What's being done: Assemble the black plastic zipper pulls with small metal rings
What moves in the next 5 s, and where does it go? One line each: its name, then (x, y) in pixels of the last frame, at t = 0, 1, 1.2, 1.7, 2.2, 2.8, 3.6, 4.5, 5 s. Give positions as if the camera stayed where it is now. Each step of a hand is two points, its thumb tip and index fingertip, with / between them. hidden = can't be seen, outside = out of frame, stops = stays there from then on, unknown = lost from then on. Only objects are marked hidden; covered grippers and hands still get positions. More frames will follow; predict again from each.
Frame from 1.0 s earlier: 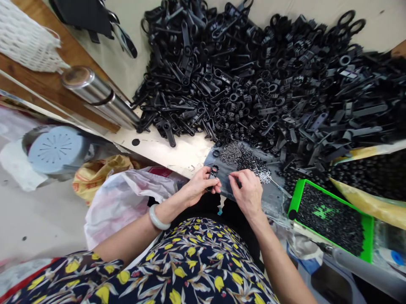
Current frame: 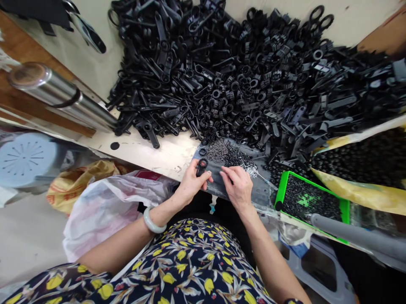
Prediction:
black plastic pull with ring end: (201, 168) (204, 171) (204, 172) (205, 173) (207, 175) (210, 179) stops
left hand: (214, 171)/(206, 166) (218, 175)/(208, 170) (217, 175)/(209, 170) (217, 175)/(209, 171) (219, 177)/(213, 174) (216, 191)/(217, 175) stops
right hand: (225, 173)/(223, 171) (221, 178)/(217, 181) (220, 180)/(217, 181) (220, 181)/(217, 179) (220, 183)/(217, 180) (216, 185)/(214, 182) stops

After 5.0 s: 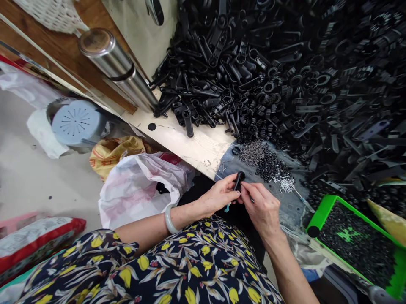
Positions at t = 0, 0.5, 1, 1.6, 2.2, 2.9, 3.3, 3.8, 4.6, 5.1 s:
black plastic pull with ring end: (239, 182) (239, 181) (238, 181) (237, 184) (238, 184) (236, 179) (237, 184) (236, 187) (248, 181) (253, 175)
flat black plastic cover strip: hidden hidden hidden hidden hidden hidden hidden hidden (339, 175) (312, 188)
left hand: (244, 196)/(249, 179) (243, 195)/(246, 176) (240, 195)/(244, 174) (242, 201)/(249, 181) (245, 200)/(249, 181) (240, 201)/(246, 177) (237, 204)/(246, 182) (243, 195)/(243, 180) (261, 185)/(251, 174) (260, 188)/(257, 169)
right hand: (244, 188)/(241, 184) (245, 186)/(243, 188) (244, 184)/(247, 189) (245, 197)/(238, 191) (244, 186)/(243, 187) (239, 188)/(236, 185) (242, 198)/(235, 194) (263, 195)/(255, 186) (351, 174)/(347, 170) (329, 183)/(314, 177)

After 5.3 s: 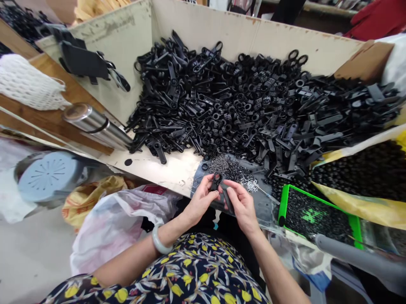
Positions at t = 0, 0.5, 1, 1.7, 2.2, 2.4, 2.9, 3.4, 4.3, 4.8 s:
black plastic pull with ring end: (216, 183) (216, 191) (215, 192) (212, 188) (209, 183) (210, 182) (217, 185) (216, 184) (209, 195) (216, 195)
flat black plastic cover strip: (225, 193) (223, 198) (223, 201) (222, 200) (225, 201) (225, 201) (219, 191) (219, 195) (214, 196) (219, 196)
left hand: (220, 193)/(219, 177) (219, 198)/(223, 183) (219, 199)/(222, 184) (217, 197)/(219, 183) (220, 188)/(215, 177) (220, 184)/(216, 178) (217, 180)/(221, 182) (222, 184)/(219, 183) (206, 200)/(212, 193) (216, 183)/(219, 183)
right hand: (228, 188)/(224, 184) (217, 194)/(219, 196) (216, 194)/(219, 197) (218, 190)/(219, 186) (221, 202)/(221, 195) (226, 205)/(223, 196) (220, 200)/(218, 191) (219, 199)/(216, 190) (222, 199)/(218, 192) (226, 199)/(224, 197)

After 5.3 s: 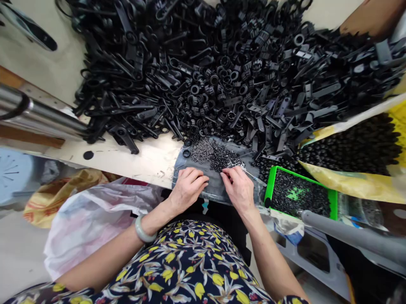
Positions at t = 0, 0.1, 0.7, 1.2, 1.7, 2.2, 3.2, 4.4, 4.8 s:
left hand: (205, 182)/(209, 181) (206, 179)/(210, 177) (198, 173)/(204, 172) (187, 157)/(190, 158) (206, 132)/(210, 132) (207, 136)/(214, 133) (223, 146)/(239, 144) (221, 143)/(227, 147) (227, 147)/(226, 147)
right hand: (223, 172)/(222, 171) (223, 173)/(221, 172) (226, 175)/(225, 174) (238, 166)/(235, 165) (233, 144)/(234, 139) (232, 117)/(232, 115) (242, 122)/(244, 112) (257, 152)/(252, 150) (247, 151)/(243, 147)

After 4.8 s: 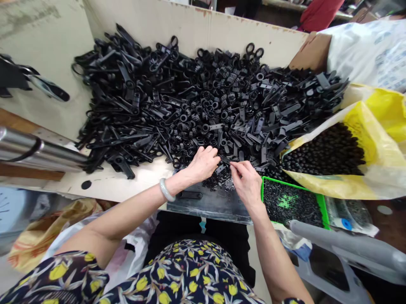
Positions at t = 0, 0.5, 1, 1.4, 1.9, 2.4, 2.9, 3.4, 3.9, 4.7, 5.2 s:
handful of small black plastic caps: hidden hidden hidden hidden hidden (323, 155) (319, 153) (233, 147) (221, 142) (217, 156) (217, 156)
left hand: (216, 163)/(215, 164) (213, 159)/(214, 160) (180, 136)/(187, 133) (215, 159)/(220, 159) (281, 174)/(287, 176) (319, 149)/(317, 139) (337, 147)/(338, 146) (238, 142)/(240, 140) (214, 142)/(219, 133) (209, 169)/(209, 167) (199, 182)/(201, 177)
right hand: (232, 166)/(229, 162) (227, 174)/(223, 172) (243, 168)/(240, 164) (332, 163)/(331, 156) (304, 154)/(321, 150) (318, 150)/(323, 148) (336, 150)/(329, 149) (246, 142)/(240, 137) (216, 143)/(218, 135) (233, 189)/(226, 184) (226, 175)/(225, 174)

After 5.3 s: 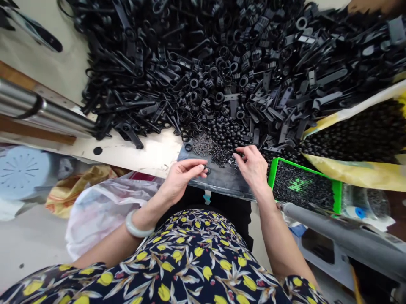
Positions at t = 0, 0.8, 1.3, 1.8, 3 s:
left hand: (205, 167)/(207, 162) (208, 172)/(210, 170) stops
right hand: (235, 153)/(235, 151) (235, 173)/(232, 169) (226, 166)/(225, 167) (227, 172)/(227, 175) (209, 170)/(211, 175)

